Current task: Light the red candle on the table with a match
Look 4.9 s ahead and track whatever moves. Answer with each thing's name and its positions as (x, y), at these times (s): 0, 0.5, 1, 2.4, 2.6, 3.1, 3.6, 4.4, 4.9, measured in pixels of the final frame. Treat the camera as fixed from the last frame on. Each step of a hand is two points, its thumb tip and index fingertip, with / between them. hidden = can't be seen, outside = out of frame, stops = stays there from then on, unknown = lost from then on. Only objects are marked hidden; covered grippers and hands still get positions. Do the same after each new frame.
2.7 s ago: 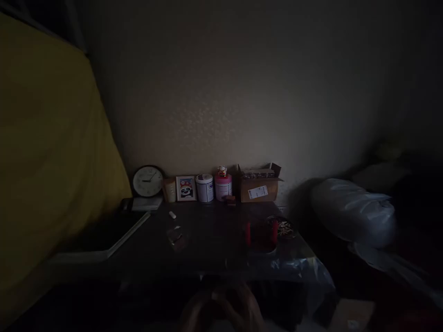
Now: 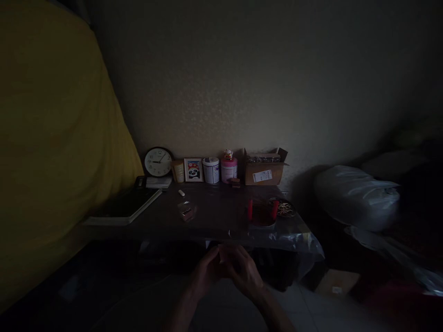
small brown matchbox: (222, 259) (224, 257) (226, 253) (222, 269) (223, 271) (222, 275) (222, 277) (220, 266) (218, 262)
left hand: (219, 247)/(228, 247) (220, 248)/(229, 247) (222, 249)/(231, 246) (222, 257)/(229, 255) (223, 258)/(230, 257) (224, 259)/(231, 263) (224, 260)/(231, 264) (219, 255)/(226, 248) (217, 253)/(223, 244)
right hand: (229, 262)/(221, 251) (229, 261)/(222, 251) (229, 257)/(224, 249) (233, 258)/(226, 258) (232, 260)/(225, 261) (233, 263)/(228, 267) (234, 265)/(228, 270) (242, 248)/(238, 245) (236, 249)/(235, 252)

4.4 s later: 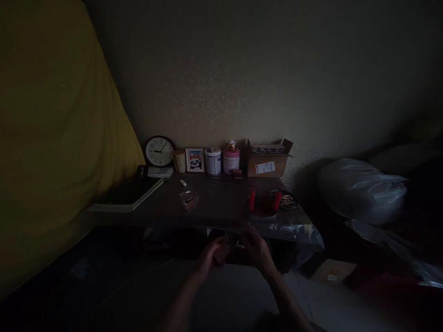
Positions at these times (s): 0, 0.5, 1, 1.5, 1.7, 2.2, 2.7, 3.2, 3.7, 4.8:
small brown matchbox: (221, 253) (220, 249) (220, 248) (222, 248) (222, 248) (222, 248) (221, 247) (221, 247) (223, 245) (224, 243)
right hand: (244, 236)/(239, 234) (238, 238)/(236, 240) (234, 243)/(231, 243) (233, 244)/(228, 244) (232, 244)/(228, 244) (230, 246)/(226, 246) (232, 247)/(227, 247) (223, 252)/(223, 250) (231, 242)/(230, 243) (239, 235)/(237, 236)

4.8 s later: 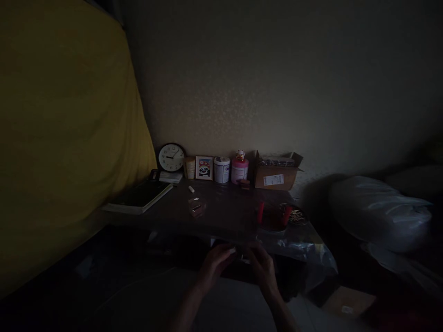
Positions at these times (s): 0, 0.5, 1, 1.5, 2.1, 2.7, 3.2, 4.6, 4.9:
small brown matchbox: (230, 255) (232, 256) (231, 255) (231, 256) (232, 261) (233, 264) (224, 261) (213, 266) (223, 246)
wooden matchstick: (245, 261) (243, 260) (241, 258) (241, 260) (242, 264) (248, 269) (273, 243) (281, 223) (279, 214)
left hand: (230, 251)/(233, 245) (230, 250)/(233, 247) (231, 252)/(233, 249) (233, 251)/(235, 249) (234, 254)/(235, 255) (237, 252)/(237, 253) (225, 255)/(226, 255) (210, 263)/(211, 262) (223, 240)/(224, 238)
right hand: (246, 248)/(244, 249) (242, 250)/(240, 249) (243, 252)/(240, 250) (244, 254)/(241, 252) (248, 260)/(244, 259) (260, 261)/(253, 253) (281, 249)/(276, 244) (289, 227)/(286, 225) (286, 217)/(285, 215)

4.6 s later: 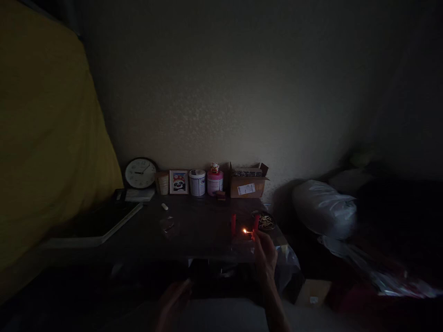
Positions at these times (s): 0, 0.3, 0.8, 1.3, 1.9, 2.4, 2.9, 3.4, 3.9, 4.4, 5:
small brown matchbox: (186, 290) (196, 265) (207, 244) (203, 244) stops
wooden matchstick: (248, 232) (247, 223) (243, 214) (239, 216) (239, 214) (238, 214) (236, 215) (236, 215) (236, 214) (237, 214) (249, 208)
left hand: (182, 287)/(184, 285) (196, 259)/(198, 257) (206, 238)/(208, 234) (202, 239)/(205, 236) stops
right hand: (254, 235)/(253, 233) (252, 226)/(252, 224) (248, 215)/(248, 216) (243, 219)/(244, 219) (242, 218)/(243, 220) (242, 218)/(243, 219) (240, 218)/(241, 219) (240, 218)/(242, 219) (239, 218)/(241, 219) (241, 217)/(242, 218) (253, 213)/(253, 216)

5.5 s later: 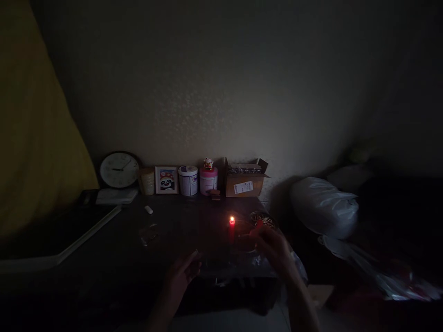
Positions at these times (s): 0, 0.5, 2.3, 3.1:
small brown matchbox: (194, 264) (200, 263) (214, 270) (212, 275)
wooden matchstick: (245, 235) (284, 235) hidden hidden
left hand: (193, 257)/(196, 251) (196, 257)/(199, 252) (209, 270)/(206, 265) (210, 277)/(210, 273)
right hand: (258, 233)/(258, 238) (291, 237)/(290, 239) (222, 270)/(219, 266) (215, 276)/(213, 277)

